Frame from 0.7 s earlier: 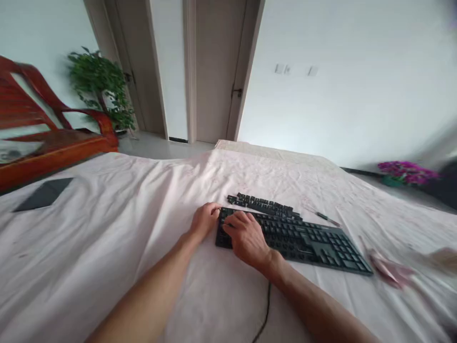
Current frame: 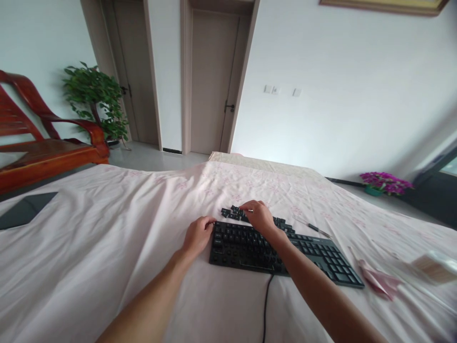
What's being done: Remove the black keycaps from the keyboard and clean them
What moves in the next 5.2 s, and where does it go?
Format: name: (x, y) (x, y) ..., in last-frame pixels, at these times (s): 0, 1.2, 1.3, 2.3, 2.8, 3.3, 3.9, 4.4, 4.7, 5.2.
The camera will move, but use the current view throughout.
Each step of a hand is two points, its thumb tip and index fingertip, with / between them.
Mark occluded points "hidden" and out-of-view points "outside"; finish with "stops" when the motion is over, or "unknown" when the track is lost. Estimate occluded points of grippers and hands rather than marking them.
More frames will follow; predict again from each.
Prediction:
black keycap: hidden (227, 211) (226, 219) (225, 242) (226, 242) hidden hidden hidden hidden hidden
black keycap: hidden hidden hidden hidden hidden hidden (238, 208) (237, 208) (235, 210) (233, 241)
right hand: (247, 210)/(240, 209) (229, 212)/(228, 209) (229, 220)/(227, 217) (229, 246)/(227, 246) (235, 251)/(224, 246) (248, 217)/(240, 215) (241, 207)/(240, 207) (238, 208)/(238, 207) (236, 211)/(234, 207) (235, 246)/(233, 245)

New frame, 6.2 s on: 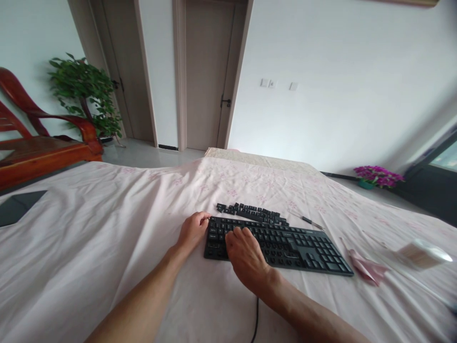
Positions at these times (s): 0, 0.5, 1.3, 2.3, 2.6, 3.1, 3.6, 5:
black keycap: hidden hidden (239, 204) (237, 203) (230, 210) (232, 236) (232, 236) hidden
right hand: (234, 248)/(227, 245) (245, 211)/(240, 211) (238, 203)/(239, 202) (237, 200)/(237, 201) (233, 214)/(230, 211) (234, 241)/(232, 239) (235, 241)/(232, 239) (250, 214)/(244, 213)

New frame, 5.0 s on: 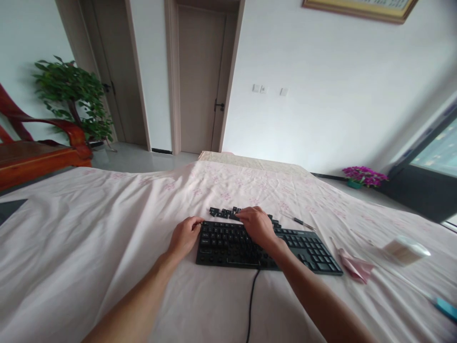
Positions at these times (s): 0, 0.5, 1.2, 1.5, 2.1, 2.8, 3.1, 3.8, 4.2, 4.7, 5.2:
black keycap: hidden (235, 208) (229, 215) (233, 242) (232, 242) (231, 243) hidden hidden hidden hidden hidden
black keycap: hidden hidden hidden hidden hidden hidden hidden (239, 210) (238, 207) (237, 205) (238, 242)
right hand: (242, 218)/(236, 217) (239, 206)/(237, 208) (231, 217)/(229, 216) (235, 245)/(234, 244) (234, 247)/(236, 251) (240, 254)/(233, 254) (241, 245)/(236, 249) (241, 208)/(240, 209) (239, 208)/(240, 210) (238, 206)/(237, 208) (240, 246)/(240, 247)

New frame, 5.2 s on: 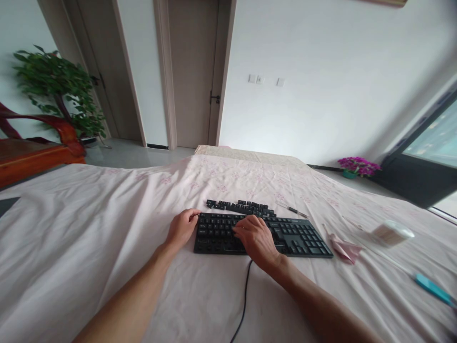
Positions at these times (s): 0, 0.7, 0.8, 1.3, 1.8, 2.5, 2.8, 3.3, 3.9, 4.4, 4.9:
black keycap: hidden hidden hidden hidden hidden (239, 200) (237, 203) (240, 230) (240, 232) hidden hidden
right hand: (236, 234)/(236, 235) (235, 237)/(234, 235) (237, 239)/(233, 235) (245, 243)/(230, 233) (246, 200)/(243, 200) (239, 200)/(239, 200) (239, 203)/(237, 202) (242, 235)/(239, 233) (241, 236)/(240, 235) (249, 243)/(237, 232) (253, 207)/(247, 206)

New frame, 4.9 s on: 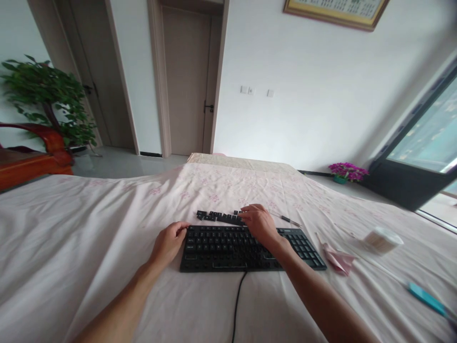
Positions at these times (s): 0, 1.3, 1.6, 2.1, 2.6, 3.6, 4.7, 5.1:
black keycap: hidden (236, 211) (233, 219) (236, 245) (235, 245) hidden hidden hidden
right hand: (244, 218)/(238, 217) (236, 211)/(236, 211) (235, 220)/(232, 219) (237, 251)/(235, 248) (239, 252)/(236, 249) (247, 211)/(244, 211) (244, 242)/(242, 240) (243, 250)/(242, 247)

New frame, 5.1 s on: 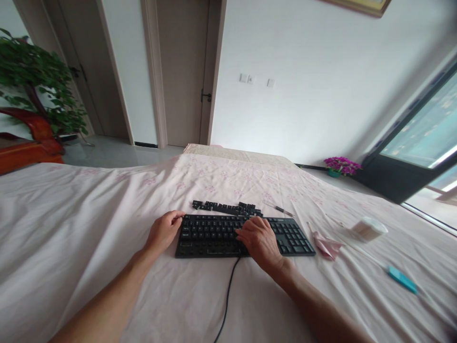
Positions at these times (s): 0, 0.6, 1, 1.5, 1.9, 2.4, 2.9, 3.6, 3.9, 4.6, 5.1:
black keycap: hidden hidden hidden hidden (241, 204) (239, 200) (242, 232) (242, 233) (242, 234) hidden hidden
right hand: (237, 237)/(236, 235) (241, 239)/(238, 239) (245, 247)/(238, 245) (248, 202)/(246, 202) (241, 203)/(242, 203) (239, 202)/(238, 200) (245, 237)/(241, 233) (248, 240)/(240, 233) (253, 246)/(239, 232) (252, 202)/(247, 203) (247, 203)/(246, 203)

